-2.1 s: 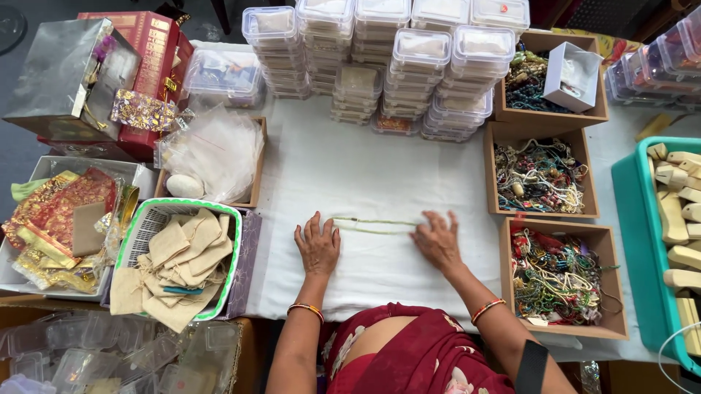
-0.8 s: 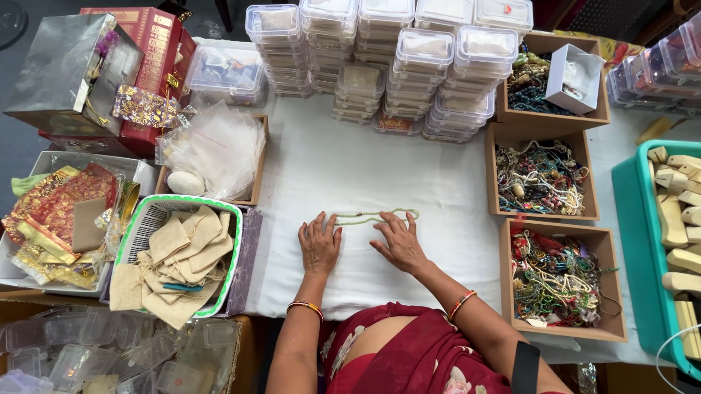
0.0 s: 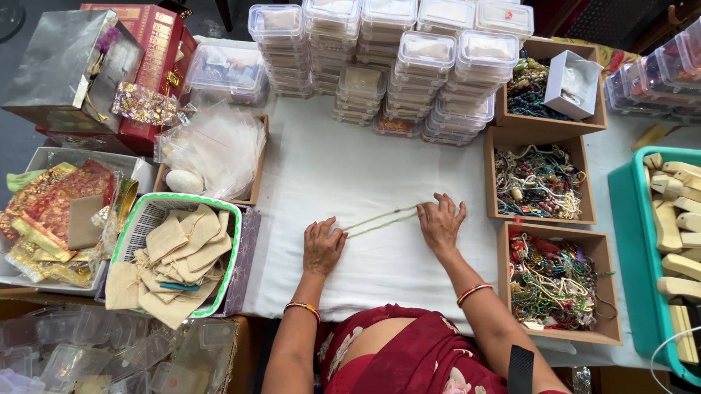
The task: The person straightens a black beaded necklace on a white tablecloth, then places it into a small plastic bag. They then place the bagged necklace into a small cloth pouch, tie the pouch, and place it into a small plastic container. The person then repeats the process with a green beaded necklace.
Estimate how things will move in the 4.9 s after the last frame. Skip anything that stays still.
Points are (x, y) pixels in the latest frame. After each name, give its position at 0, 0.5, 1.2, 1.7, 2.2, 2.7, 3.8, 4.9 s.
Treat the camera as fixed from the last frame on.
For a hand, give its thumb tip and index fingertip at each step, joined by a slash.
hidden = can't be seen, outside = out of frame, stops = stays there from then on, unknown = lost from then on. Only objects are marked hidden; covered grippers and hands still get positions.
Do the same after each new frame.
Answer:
light green beaded necklace: (382, 220) (374, 226) (374, 219) (381, 229) (372, 222) (377, 216) (358, 225) (370, 225)
left hand: (346, 236)/(340, 235) (347, 242)/(345, 239) (366, 256)/(367, 227) (366, 260)/(359, 240) (359, 247)/(352, 221) (370, 247)/(364, 219) (333, 236)/(328, 228) (327, 226)/(327, 226)
right hand: (415, 212)/(420, 203) (400, 233)/(398, 206) (364, 242)/(367, 231) (397, 215)/(401, 206) (379, 259)/(384, 247) (381, 247)/(381, 228) (385, 242)/(385, 213) (411, 221)/(409, 222)

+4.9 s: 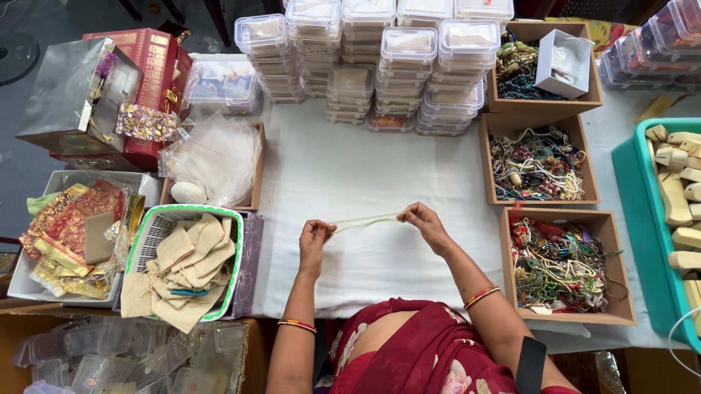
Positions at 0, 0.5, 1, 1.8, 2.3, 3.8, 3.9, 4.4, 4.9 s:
light green beaded necklace: (366, 221) (375, 220) (388, 218) (379, 222) (376, 222) (364, 214) (370, 213) (378, 215) (375, 221)
left hand: (324, 225)/(324, 225) (334, 223)/(333, 222) (367, 234)/(359, 209) (382, 225)/(382, 208) (326, 196)/(336, 210) (347, 234)/(342, 222) (346, 233)/(341, 225) (347, 235)/(343, 227) (347, 240)/(341, 240)
right hand: (405, 214)/(404, 215) (417, 210)/(418, 209) (374, 237)/(378, 208) (393, 221)/(393, 215) (418, 222)/(415, 218) (378, 228)/(380, 212) (397, 214)/(400, 202) (386, 235)/(386, 222) (398, 208)/(403, 198)

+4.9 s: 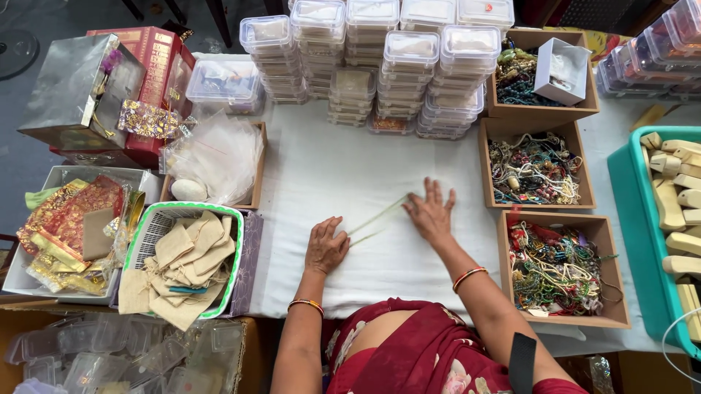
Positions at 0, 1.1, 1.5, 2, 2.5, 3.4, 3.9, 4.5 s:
light green beaded necklace: (377, 221) (372, 246) (388, 237) (382, 230) (390, 246) (389, 224) (392, 228) (398, 249)
left hand: (349, 239)/(343, 239) (362, 233)/(361, 240) (377, 230)/(379, 218) (358, 217)/(361, 225) (375, 225)/(375, 231) (368, 225)/(369, 216) (358, 220)/(362, 227) (386, 234)/(375, 243)
right hand: (400, 209)/(405, 198) (393, 231)/(396, 239) (394, 231)/(397, 232) (413, 221)/(412, 218) (399, 231)/(399, 228) (411, 227)/(405, 222) (420, 227)/(419, 224) (402, 242)/(403, 234)

